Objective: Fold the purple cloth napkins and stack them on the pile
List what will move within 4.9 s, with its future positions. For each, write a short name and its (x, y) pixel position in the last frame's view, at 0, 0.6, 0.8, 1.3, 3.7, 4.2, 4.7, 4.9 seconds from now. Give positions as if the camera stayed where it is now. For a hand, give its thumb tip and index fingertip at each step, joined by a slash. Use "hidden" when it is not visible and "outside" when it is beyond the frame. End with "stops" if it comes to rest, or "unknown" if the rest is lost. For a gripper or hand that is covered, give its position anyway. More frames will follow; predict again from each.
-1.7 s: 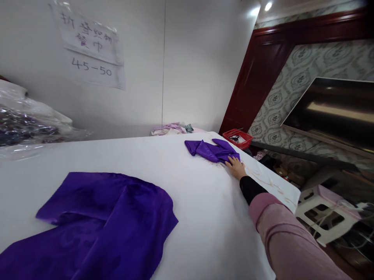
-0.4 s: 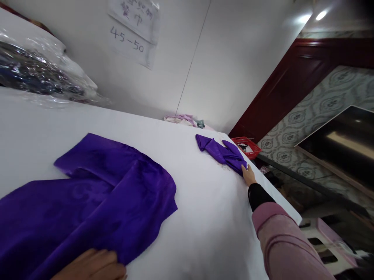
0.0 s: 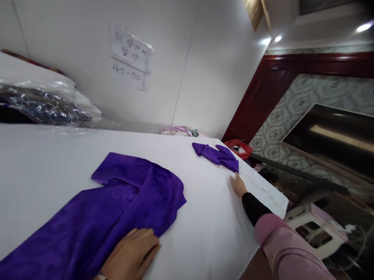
purple cloth napkin: (114, 210) (114, 210) (114, 210) (117, 198) (99, 125) (104, 216) (112, 225) (120, 223)
left hand: (159, 244)/(155, 257) (148, 235)/(155, 220) (145, 232)/(150, 214) (142, 229)/(145, 216) unknown
right hand: (230, 176)/(232, 171) (192, 233)/(189, 210) (177, 216)/(178, 192) (173, 205)/(170, 191) (225, 152)/(222, 144) (202, 239)/(196, 236) (202, 251)/(196, 248) (204, 251)/(198, 248)

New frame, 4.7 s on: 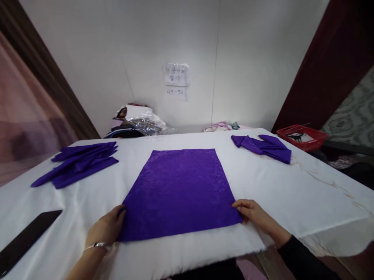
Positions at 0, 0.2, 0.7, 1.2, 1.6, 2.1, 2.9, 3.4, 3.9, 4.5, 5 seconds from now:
purple cloth napkin: (182, 187) (184, 186) (182, 192) (179, 189) (181, 187) (175, 190) (153, 204) (152, 195) stops
left hand: (124, 208)/(125, 207) (123, 213)/(124, 211) (115, 220)/(119, 216) (180, 257)/(182, 228) (177, 237)/(182, 236) (174, 245)/(179, 243) (154, 256)/(154, 244) (128, 251)/(123, 230) (105, 252)/(103, 238) (103, 255)/(96, 242) (99, 255)/(94, 245)
right hand: (236, 208)/(233, 208) (237, 208)/(234, 208) (237, 218)/(232, 217) (239, 216)/(230, 207) (235, 208)/(234, 208) (218, 194)/(218, 192) (164, 168)/(167, 170) (152, 163)/(153, 164) (151, 162)/(152, 162) stops

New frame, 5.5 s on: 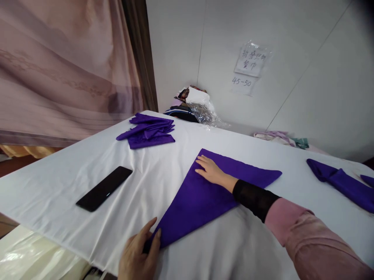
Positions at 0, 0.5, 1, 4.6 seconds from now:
purple cloth napkin: (207, 191) (207, 191) (207, 191) (223, 189)

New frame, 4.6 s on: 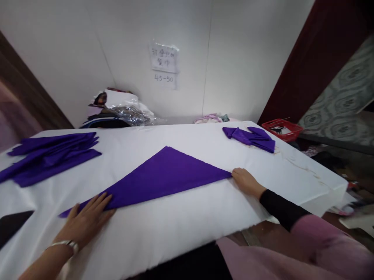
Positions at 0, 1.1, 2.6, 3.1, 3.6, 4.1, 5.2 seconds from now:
purple cloth napkin: (164, 177) (173, 179) (165, 186) (168, 182) stops
right hand: (234, 177)/(232, 178) (199, 163)/(197, 165) (174, 149)/(175, 150) (153, 180)/(153, 169) (155, 185)/(154, 173) (172, 194)/(168, 179) (230, 200)/(226, 184)

